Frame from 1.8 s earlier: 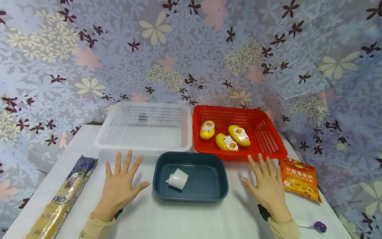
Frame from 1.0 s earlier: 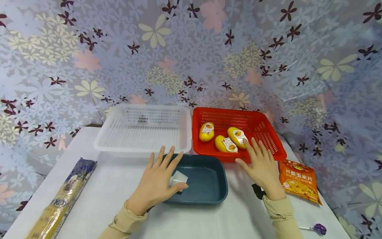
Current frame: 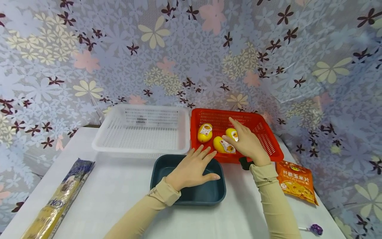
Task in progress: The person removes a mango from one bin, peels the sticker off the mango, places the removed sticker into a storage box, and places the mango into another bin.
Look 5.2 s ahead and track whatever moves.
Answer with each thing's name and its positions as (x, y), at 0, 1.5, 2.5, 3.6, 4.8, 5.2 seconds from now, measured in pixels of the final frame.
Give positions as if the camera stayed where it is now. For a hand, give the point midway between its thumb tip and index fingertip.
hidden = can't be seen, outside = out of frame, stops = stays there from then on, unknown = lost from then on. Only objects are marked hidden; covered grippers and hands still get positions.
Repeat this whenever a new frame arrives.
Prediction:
yellow mango: (205, 133) (205, 133) (204, 132) (203, 131) (212, 120) (214, 119)
white printed fruit sticker: (205, 130) (205, 130) (205, 128) (204, 127) (214, 117) (217, 117)
right hand: (230, 127) (208, 117) (207, 126) (207, 127) (215, 117) (218, 116)

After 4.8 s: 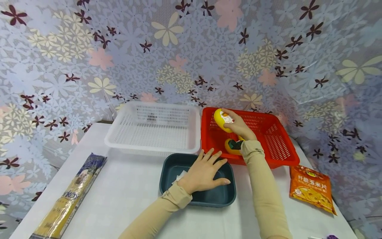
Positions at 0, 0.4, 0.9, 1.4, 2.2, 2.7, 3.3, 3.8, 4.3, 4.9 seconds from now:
yellow mango: (224, 120) (226, 120) (225, 124) (223, 137) (209, 163) (201, 168) (196, 184) (194, 216) (194, 230) (188, 231)
white printed fruit sticker: (227, 118) (230, 118) (230, 123) (229, 135) (216, 163) (204, 168) (201, 185) (197, 220) (197, 234) (193, 234)
right hand: (227, 117) (230, 116) (229, 122) (227, 134) (214, 163) (203, 167) (204, 181) (210, 209) (213, 215) (204, 231)

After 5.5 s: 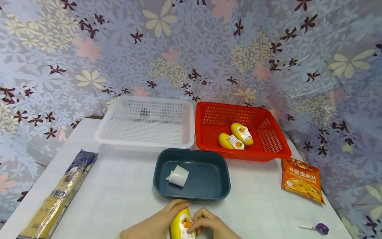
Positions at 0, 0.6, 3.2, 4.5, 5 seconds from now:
white printed fruit sticker: (187, 228) (186, 228) (214, 201) (215, 190) (215, 191)
left hand: (193, 223) (195, 224) (197, 224) (184, 179) (188, 170)
right hand: (195, 234) (197, 238) (223, 192) (225, 183) (225, 183)

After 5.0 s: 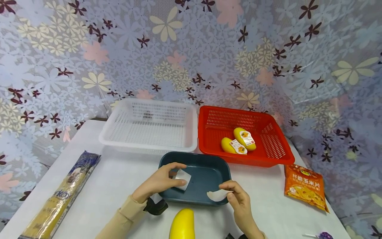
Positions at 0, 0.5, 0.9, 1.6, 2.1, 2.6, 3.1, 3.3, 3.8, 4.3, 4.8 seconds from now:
white printed fruit sticker: (218, 195) (208, 179) (209, 179) (207, 175) (203, 172) (193, 177) (194, 175) (194, 175) (199, 176) stops
curled white backing paper: (182, 180) (183, 180) (183, 176) (190, 176) (187, 172) (190, 176) (191, 175) (192, 176) (190, 167) (195, 178) (196, 179)
left hand: (191, 173) (193, 170) (191, 166) (191, 163) (188, 162) (196, 167) (196, 162) (197, 164) (192, 161) (195, 164) (197, 166)
right hand: (228, 187) (219, 174) (218, 174) (216, 172) (215, 170) (205, 175) (204, 175) (204, 174) (211, 172) (208, 173) (207, 174)

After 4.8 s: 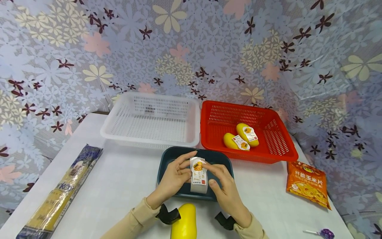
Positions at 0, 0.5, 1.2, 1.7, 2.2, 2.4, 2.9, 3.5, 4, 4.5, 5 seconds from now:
yellow mango: (184, 224) (184, 224) (184, 224) (184, 224) (184, 224) (184, 224) (186, 225) (188, 225) (190, 228) (192, 229) (182, 219)
white printed fruit sticker: (199, 172) (198, 172) (197, 174) (203, 178) (204, 178) (206, 178) (200, 184) stops
curled white backing paper: (199, 175) (197, 173) (200, 173) (203, 175) (205, 174) (207, 175) (206, 184) stops
left hand: (199, 162) (200, 161) (197, 160) (200, 163) (201, 170) (205, 182) (202, 209) (206, 225) (208, 232) (208, 232) (198, 220)
right hand: (210, 171) (206, 173) (212, 168) (213, 174) (214, 173) (215, 172) (215, 169) (213, 170) (211, 172) (209, 170) (201, 152)

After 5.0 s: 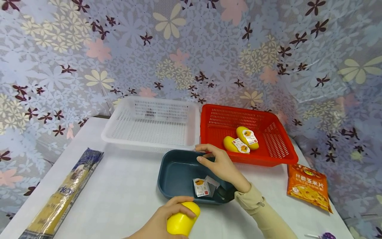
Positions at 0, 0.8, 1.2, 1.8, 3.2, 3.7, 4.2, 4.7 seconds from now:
yellow mango: (182, 222) (164, 179) (164, 147) (174, 123) (173, 129) stops
left hand: (197, 223) (181, 173) (180, 139) (187, 114) (184, 103) (185, 101) (184, 102) (190, 99)
right hand: (201, 155) (190, 153) stops

